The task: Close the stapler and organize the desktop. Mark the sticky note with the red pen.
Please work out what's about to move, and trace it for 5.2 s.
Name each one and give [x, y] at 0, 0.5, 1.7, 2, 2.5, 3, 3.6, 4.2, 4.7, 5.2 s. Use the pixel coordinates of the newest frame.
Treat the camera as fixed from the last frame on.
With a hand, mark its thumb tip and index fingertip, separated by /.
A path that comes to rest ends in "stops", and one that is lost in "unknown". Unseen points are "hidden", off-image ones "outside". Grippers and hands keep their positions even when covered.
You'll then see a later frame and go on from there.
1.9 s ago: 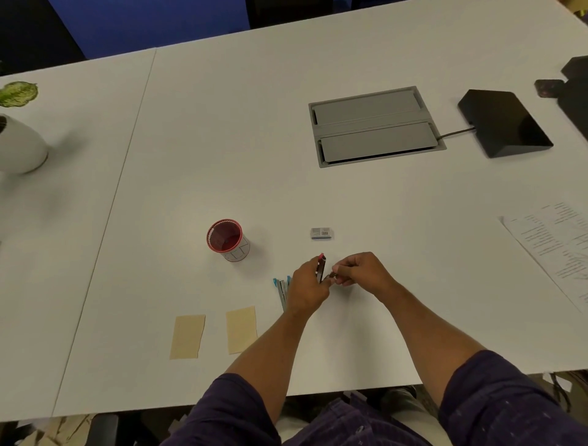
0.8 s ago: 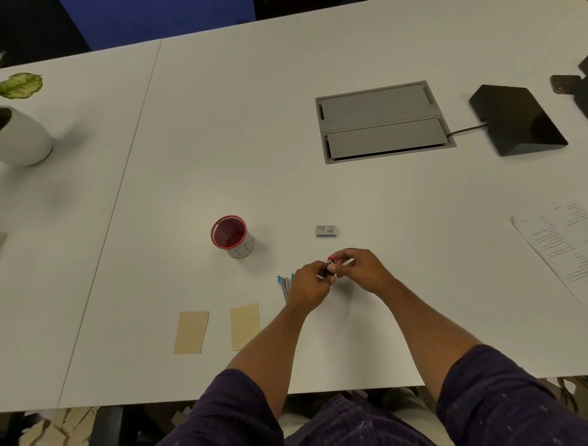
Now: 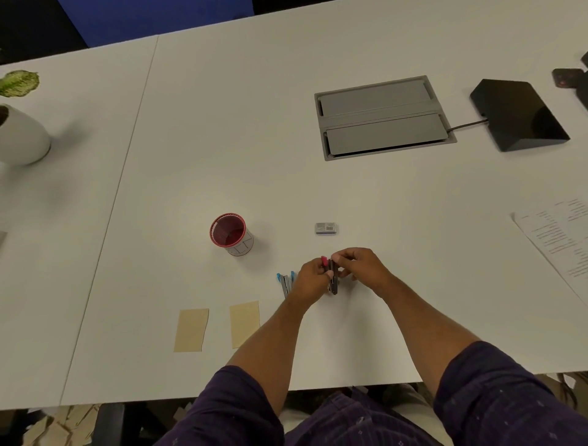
pink and metal stapler: [332, 275] [334, 273] [263, 286] [256, 303] [251, 306] [250, 297] [272, 265] [298, 277] [314, 269] [320, 255]
tan sticky note: [245, 325] [245, 325] [245, 325] [240, 328] [237, 331] [235, 329] [254, 297] [280, 280] [288, 276] [291, 274]
left hand: [329, 274]/[334, 265] [331, 272]/[336, 270] [244, 313]/[242, 298] [243, 324]/[237, 304] [242, 324]/[238, 306] [243, 317]/[238, 307] [262, 293]/[253, 282] [274, 266]/[299, 270] [279, 269]/[290, 267] [283, 269]/[294, 266]
right hand: [335, 256]/[332, 259] [332, 261]/[333, 272] [253, 296]/[262, 285] [252, 314]/[256, 302] [257, 318]/[258, 308] [251, 316]/[255, 307] [261, 279]/[265, 275] [304, 278]/[305, 278] [305, 271]/[306, 273] [305, 263]/[312, 266]

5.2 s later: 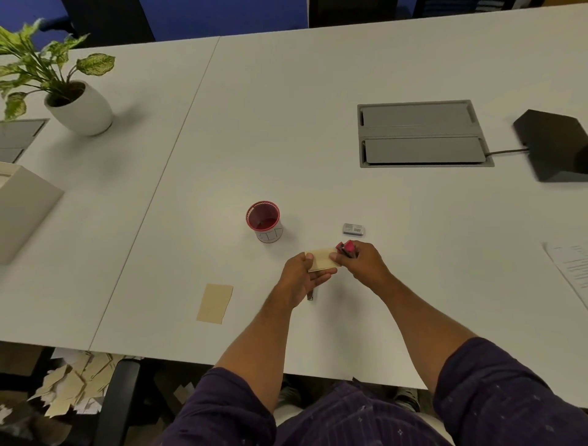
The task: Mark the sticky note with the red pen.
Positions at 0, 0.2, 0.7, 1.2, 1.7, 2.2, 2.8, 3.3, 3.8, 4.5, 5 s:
pink and metal stapler: [348, 250] [348, 248] [353, 245] [356, 244] [357, 244] [359, 249] [360, 259] [349, 258] [345, 260] [347, 263] [348, 268]
tan sticky note: [322, 259] [324, 260] [330, 257] [331, 253] [331, 249] [332, 252] [323, 241] [323, 237] [326, 237] [337, 242] [342, 247]
left hand: [311, 258]/[321, 256] [313, 259]/[323, 256] [320, 259]/[322, 263] [321, 263]/[323, 258] [322, 257]/[324, 255] [325, 260]/[325, 263] [317, 252]/[319, 255] [317, 247]/[319, 250] [322, 246]/[323, 249] [332, 251]/[334, 258] [336, 253]/[337, 261]
right hand: [333, 255]/[338, 259] [333, 256]/[336, 253] [338, 256]/[342, 249] [342, 254]/[344, 246] [342, 255]/[344, 247] [343, 256]/[346, 249] [341, 247]/[347, 248] [347, 242]/[337, 251] [337, 246]/[331, 251] [340, 246]/[334, 254] [344, 248]/[339, 260]

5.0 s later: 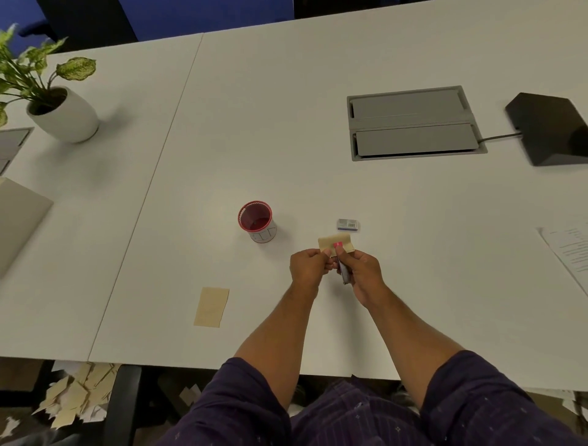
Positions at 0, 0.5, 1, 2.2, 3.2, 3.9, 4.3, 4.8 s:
pink and metal stapler: [343, 265] [346, 271] [349, 274] [347, 273] [351, 275] [361, 267] [363, 274] [364, 277]
left hand: [330, 251]/[331, 259] [344, 246]/[343, 254] [346, 250]/[343, 255] [345, 249]/[343, 251] [345, 253]/[342, 256] [330, 252]/[325, 248] [342, 253]/[345, 254] [341, 255]/[346, 258]
right hand: [337, 246]/[333, 258] [340, 253]/[335, 263] [343, 261]/[339, 263] [339, 258]/[337, 257] [341, 261]/[341, 265] [351, 255]/[351, 251] [344, 252]/[342, 264] [342, 248]/[345, 262]

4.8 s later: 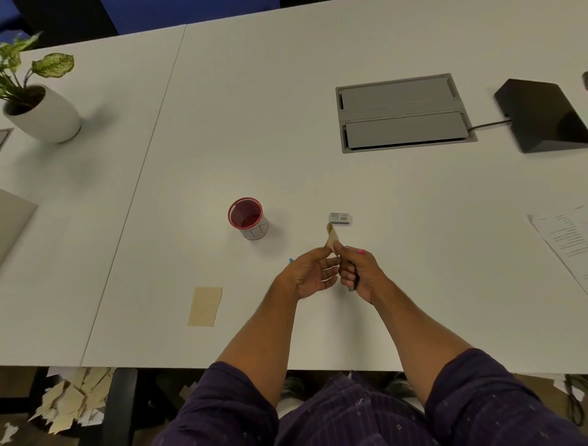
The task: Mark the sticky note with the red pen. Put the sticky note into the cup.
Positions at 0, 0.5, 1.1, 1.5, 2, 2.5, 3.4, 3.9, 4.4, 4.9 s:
pink and metal stapler: [356, 270] [361, 264] [356, 265] [338, 268] [294, 269] [244, 232] [210, 202] [214, 210] [260, 245] [331, 264]
tan sticky note: [332, 237] [334, 245] [330, 247] [316, 255] [292, 259] [268, 228] [248, 214] [247, 220] stops
left hand: [333, 249]/[338, 252] [320, 242]/[321, 245] [318, 248]/[317, 247] [313, 259]/[308, 254] [284, 263]/[280, 262] [255, 235]/[252, 236] [242, 234]/[241, 228] [243, 235]/[242, 229] [294, 233]/[294, 234] [334, 258]/[334, 259]
right hand: [333, 243]/[337, 256] [337, 247]/[345, 253] [337, 249]/[339, 253] [322, 260]/[333, 264] [303, 265]/[306, 268] [279, 233]/[281, 235] [255, 216]/[255, 214] [258, 218]/[262, 223] [304, 232]/[293, 240] [345, 256]/[339, 264]

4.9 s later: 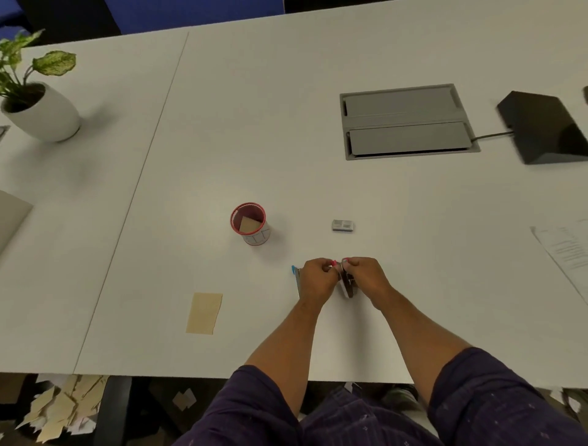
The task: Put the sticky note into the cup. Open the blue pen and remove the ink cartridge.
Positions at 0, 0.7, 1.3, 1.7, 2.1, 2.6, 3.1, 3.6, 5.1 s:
pink and metal stapler: [345, 279] [366, 281] [363, 280] [362, 280] [356, 279] [347, 276] stops
blue and metal stapler: [297, 279] [297, 279] [297, 279] [297, 279] [299, 280] [302, 281] [301, 274] [315, 269] [315, 241]
left hand: [338, 267]/[338, 267] [348, 274]/[346, 276] [346, 278]/[345, 276] [343, 270]/[342, 277] [307, 261]/[303, 269] [303, 275]/[296, 279] [299, 272]/[298, 275] [312, 271]/[311, 270] [284, 247]/[289, 242]
right hand: [348, 264]/[342, 273] [364, 279]/[359, 282] [361, 276]/[358, 284] [363, 270]/[359, 270] [332, 267]/[327, 268] [314, 285]/[315, 291] [305, 281]/[300, 273] [314, 259]/[315, 257] [349, 235]/[334, 236]

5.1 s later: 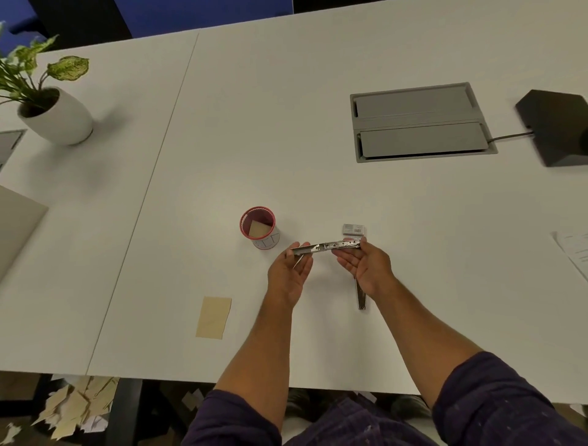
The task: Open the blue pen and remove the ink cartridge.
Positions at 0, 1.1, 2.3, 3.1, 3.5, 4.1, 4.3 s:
blue and metal stapler: [326, 246] [340, 254] [343, 256] [334, 255] [333, 253] [327, 252] [327, 249]
left hand: [294, 253]/[299, 247] [323, 267]/[350, 245] [341, 251]/[332, 250] [329, 256]/[334, 255] [330, 258]/[332, 251] [320, 261]/[316, 246] [320, 261]/[318, 246]
right hand: [361, 241]/[345, 242] [354, 243]/[342, 248] [354, 250]/[344, 252] [355, 229]/[347, 233] [344, 226]/[345, 217] [345, 256]/[344, 252] [344, 254]/[342, 250]

